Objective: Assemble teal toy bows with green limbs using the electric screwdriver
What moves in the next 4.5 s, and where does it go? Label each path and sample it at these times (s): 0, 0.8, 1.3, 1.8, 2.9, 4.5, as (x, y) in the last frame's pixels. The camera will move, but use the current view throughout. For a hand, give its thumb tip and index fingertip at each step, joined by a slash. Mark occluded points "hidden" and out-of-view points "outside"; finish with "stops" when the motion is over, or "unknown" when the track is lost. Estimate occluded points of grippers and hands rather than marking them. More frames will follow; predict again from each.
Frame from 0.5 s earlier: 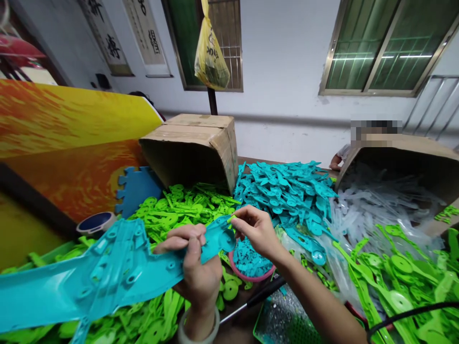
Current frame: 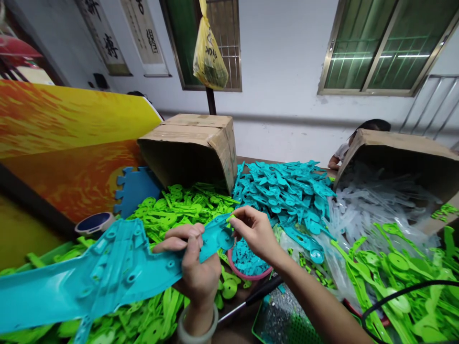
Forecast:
teal toy bow body: (108, 270) (111, 239) (139, 204) (150, 219) (260, 231) (215, 225)
small green plastic clip: (229, 222) (232, 229) (247, 244) (267, 232) hidden hidden
small green plastic clip: hidden hidden hidden (304, 264) (243, 156) (160, 167)
left hand: (199, 235)/(181, 252) (169, 232)/(163, 223) (176, 233)/(193, 213) (182, 227)/(191, 202) (269, 239)/(270, 220) (212, 217)/(214, 202)
right hand: (229, 219)/(230, 223) (308, 267)/(302, 266) (309, 272)/(302, 274) (310, 267)/(304, 273) (251, 160)/(243, 158) (270, 275)/(261, 232)

